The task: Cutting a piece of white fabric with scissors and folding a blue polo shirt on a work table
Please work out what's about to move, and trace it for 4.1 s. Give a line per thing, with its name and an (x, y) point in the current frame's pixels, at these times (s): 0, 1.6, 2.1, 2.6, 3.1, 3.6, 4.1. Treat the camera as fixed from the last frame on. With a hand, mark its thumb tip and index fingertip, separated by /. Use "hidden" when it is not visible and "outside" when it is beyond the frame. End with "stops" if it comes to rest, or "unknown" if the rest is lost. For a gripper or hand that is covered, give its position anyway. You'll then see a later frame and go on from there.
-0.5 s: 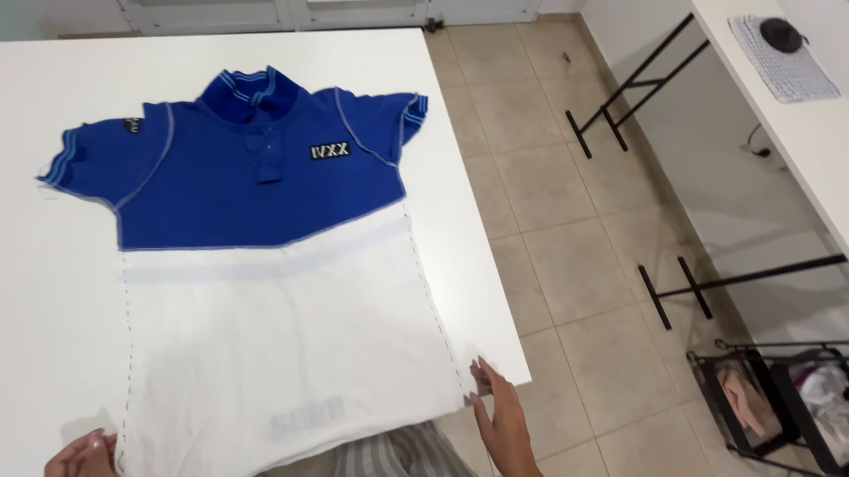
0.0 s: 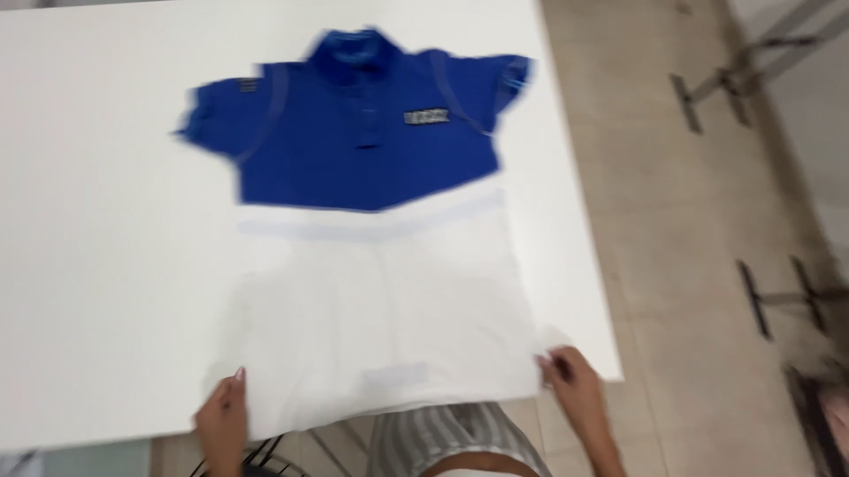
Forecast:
blue and white polo shirt: (375, 225) (366, 185) (366, 167) (379, 161) (365, 160) (331, 164) (359, 173)
left hand: (242, 375)/(240, 391) (485, 120)/(497, 113) (506, 71)/(505, 43) (508, 78)/(497, 79) (414, 145)/(411, 113) (402, 150)/(404, 146) (392, 136)/(395, 139)

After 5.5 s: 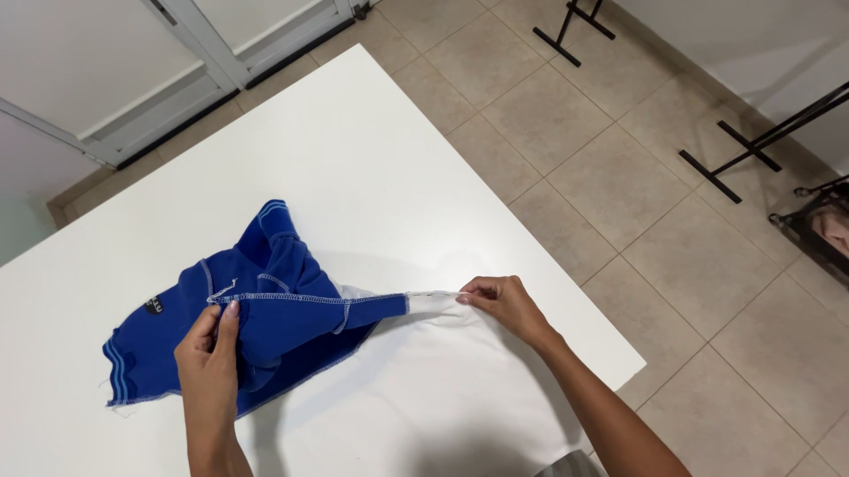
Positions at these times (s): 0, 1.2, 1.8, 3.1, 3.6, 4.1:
blue and white polo shirt: (332, 358) outside outside outside outside outside
left hand: (232, 304)/(227, 343) outside outside outside outside outside
right hand: (459, 298)/(461, 307) outside outside outside outside outside

